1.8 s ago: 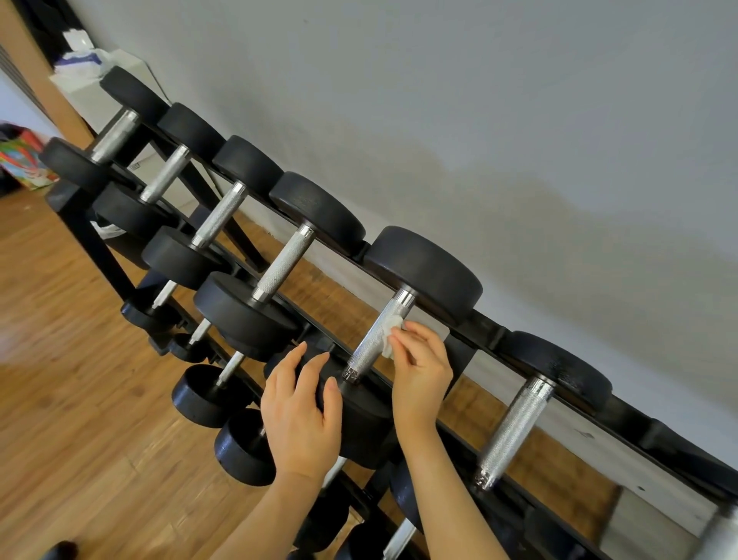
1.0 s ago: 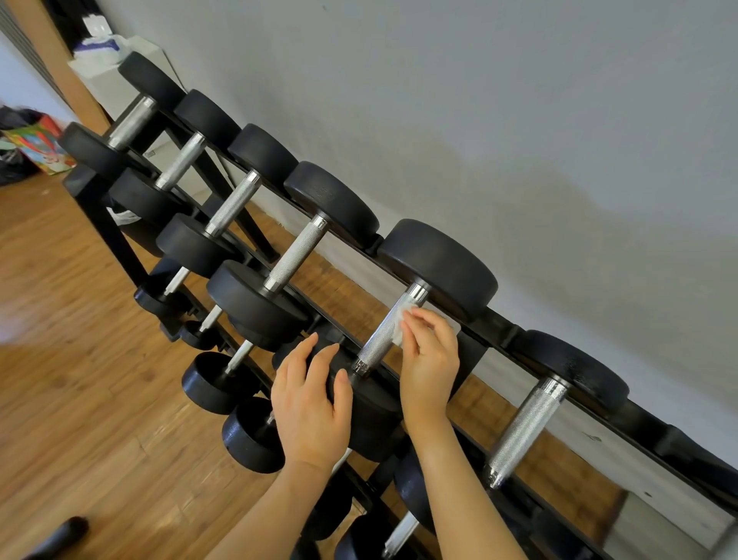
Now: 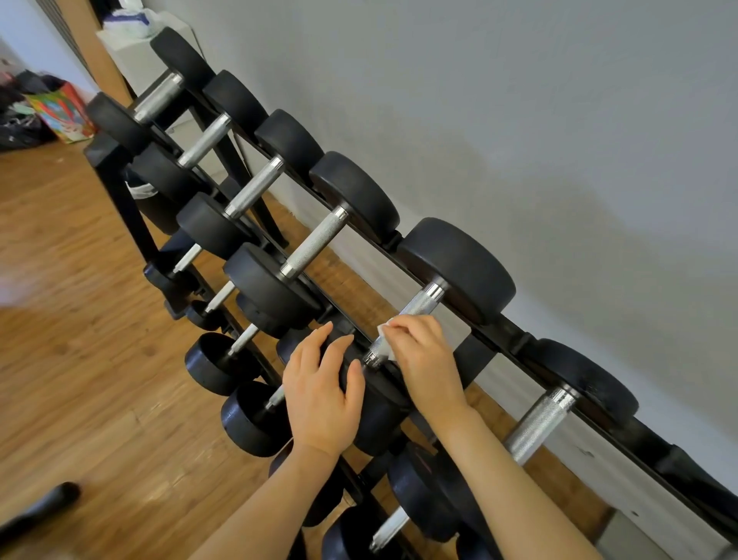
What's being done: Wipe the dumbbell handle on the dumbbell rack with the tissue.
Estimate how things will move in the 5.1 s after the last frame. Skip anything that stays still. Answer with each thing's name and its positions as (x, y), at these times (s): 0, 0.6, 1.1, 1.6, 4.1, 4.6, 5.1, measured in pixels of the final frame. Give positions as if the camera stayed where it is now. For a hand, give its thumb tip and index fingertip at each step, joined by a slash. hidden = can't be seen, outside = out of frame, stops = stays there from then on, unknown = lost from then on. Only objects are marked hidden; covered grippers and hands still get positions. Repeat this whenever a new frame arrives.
white tissue: (385, 339) (379, 347) (388, 338) hidden (384, 355) (378, 359) (402, 338)
right hand: (385, 350)/(386, 326) (384, 359)/(378, 336) (389, 336)/(388, 326) (367, 359)/(367, 352) (385, 360)/(387, 347) (373, 373)/(375, 362) (395, 337)/(399, 339)

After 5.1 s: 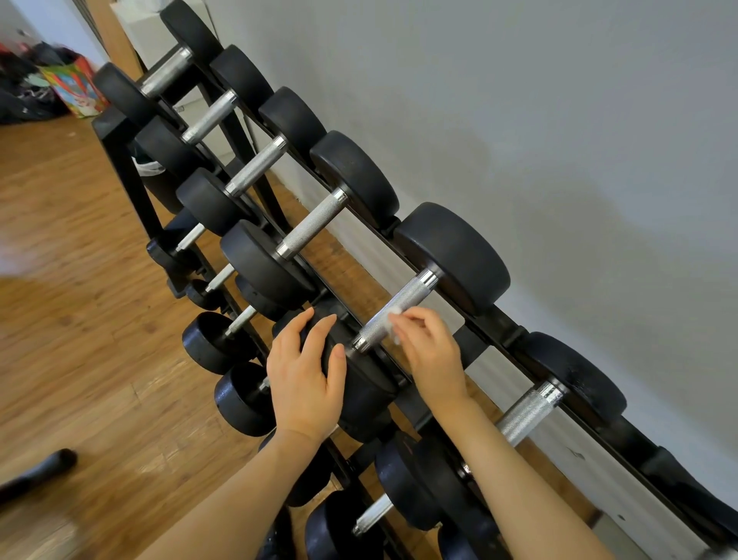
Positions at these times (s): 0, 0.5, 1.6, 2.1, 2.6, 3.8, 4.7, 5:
white tissue: (392, 323) (370, 336) (372, 322) (394, 310) (456, 372) (523, 414) (521, 400) (520, 399)
left hand: (335, 343)/(329, 317) (336, 342)/(330, 317) (337, 342)/(330, 317) (335, 342)/(329, 317) (368, 393)/(363, 349) (488, 461)/(463, 424) (481, 491)/(456, 446) (486, 495)/(460, 449)
right hand: (385, 321)/(390, 324) (363, 343)/(367, 333) (375, 328)/(373, 313) (399, 318)/(397, 300) (462, 386)/(462, 363) (531, 430)/(523, 403) (528, 425)/(532, 392) (525, 425)/(532, 388)

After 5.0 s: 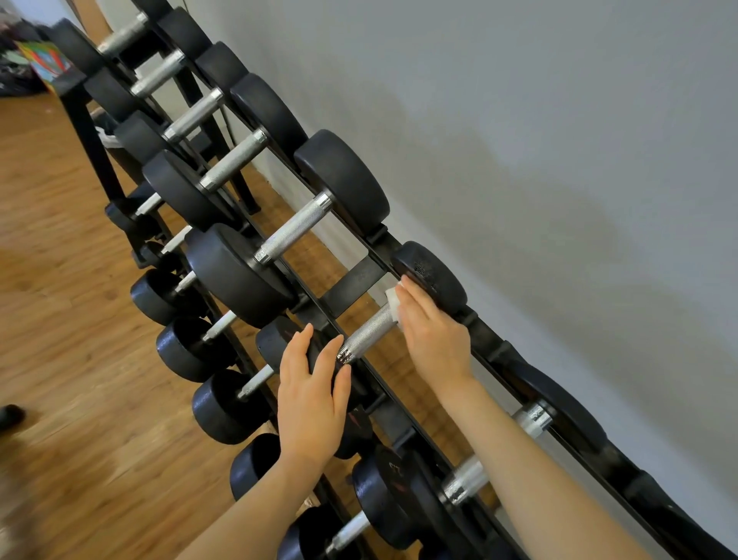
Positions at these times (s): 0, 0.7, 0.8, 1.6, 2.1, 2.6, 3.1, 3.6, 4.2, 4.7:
white tissue: (393, 303) (378, 313) (381, 309) (384, 308) (389, 304) (391, 306) (404, 299) stops
left hand: (342, 366)/(334, 339) (342, 369)/(337, 344) (339, 365)/(336, 344) (342, 366)/(337, 343) (344, 361)/(322, 326) (346, 363)/(325, 328) stops
right hand: (398, 327)/(402, 292) (384, 334)/(382, 302) (388, 330)/(387, 297) (387, 328)/(388, 297) (389, 328)/(394, 296) (383, 318)/(391, 301) (406, 308)/(410, 298) (399, 307)/(405, 293) (402, 308)/(412, 295) (402, 312)/(414, 299)

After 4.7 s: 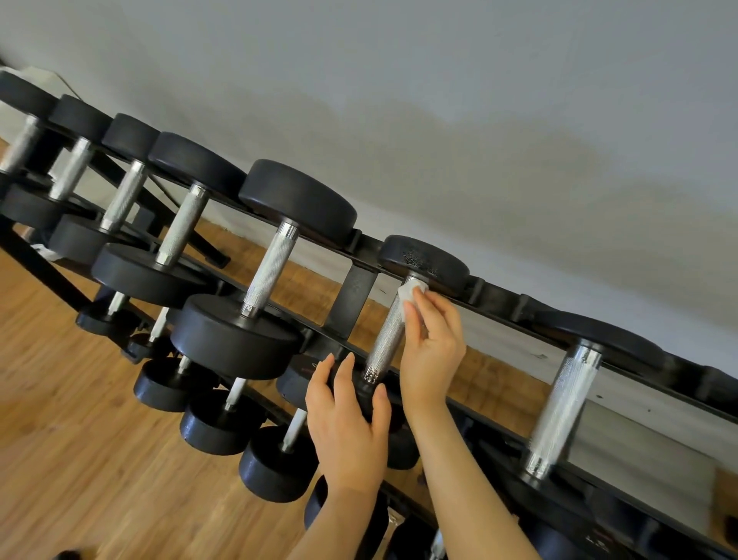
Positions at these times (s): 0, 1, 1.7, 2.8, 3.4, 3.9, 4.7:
white tissue: (408, 294) (408, 301) (403, 314) (401, 305) (389, 326) (383, 328) (370, 351)
left hand: (377, 384)/(346, 355) (378, 386)/(348, 354) (378, 387)/(351, 358) (379, 386)/(355, 364) (380, 387)/(355, 360) (372, 394)/(344, 354) (250, 326)/(213, 299)
right hand: (410, 308)/(417, 290) (409, 312)/(414, 294) (406, 327)/(411, 309) (403, 315)/(403, 301) (401, 336)/(396, 316) (400, 337)/(384, 316) (380, 349)/(374, 340)

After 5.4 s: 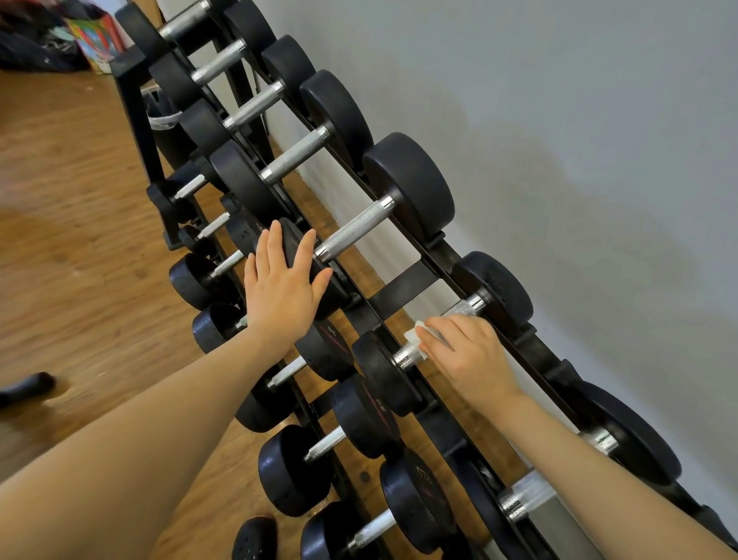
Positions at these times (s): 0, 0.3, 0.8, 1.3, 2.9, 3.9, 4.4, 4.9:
white tissue: (415, 336) (412, 338) (412, 343) (405, 343) (413, 353) (413, 351) (410, 353) (419, 341)
right hand: (426, 340)/(421, 325) (430, 355)/(418, 334) (426, 349)/(414, 331) (414, 362)/(408, 336) (400, 376)/(407, 369) (416, 356)/(414, 359) (406, 359)/(406, 350) (420, 357)/(421, 336)

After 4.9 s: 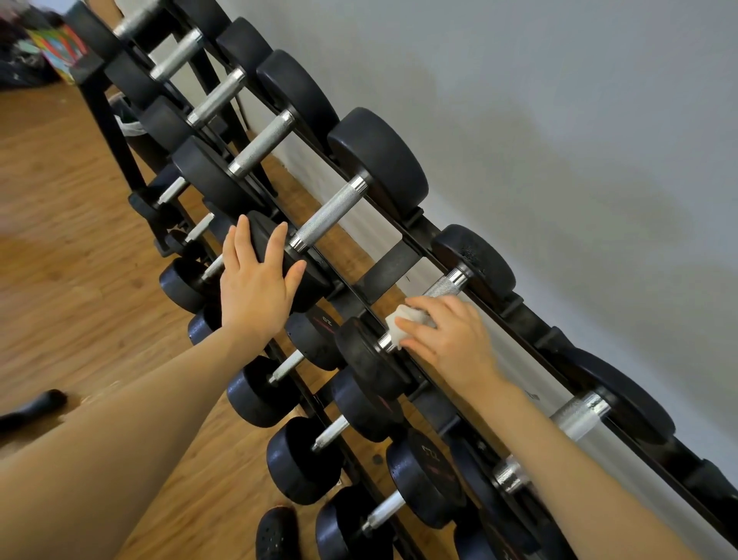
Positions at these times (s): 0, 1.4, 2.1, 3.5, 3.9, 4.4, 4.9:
white tissue: (404, 322) (402, 326) (418, 323) (544, 439) (550, 433) (570, 417) (551, 402)
left hand: (297, 259)/(274, 224) (297, 261)/(275, 227) (338, 298)/(314, 260) (511, 494)/(478, 437) (517, 505)/(476, 437) (510, 496)/(476, 438) (510, 492)/(479, 435)
right hand: (406, 339)/(404, 317) (407, 335)/(407, 315) (423, 340)/(424, 310) (552, 459)/(551, 428) (554, 456)/(551, 420) (566, 448)/(575, 405) (552, 427)/(556, 398)

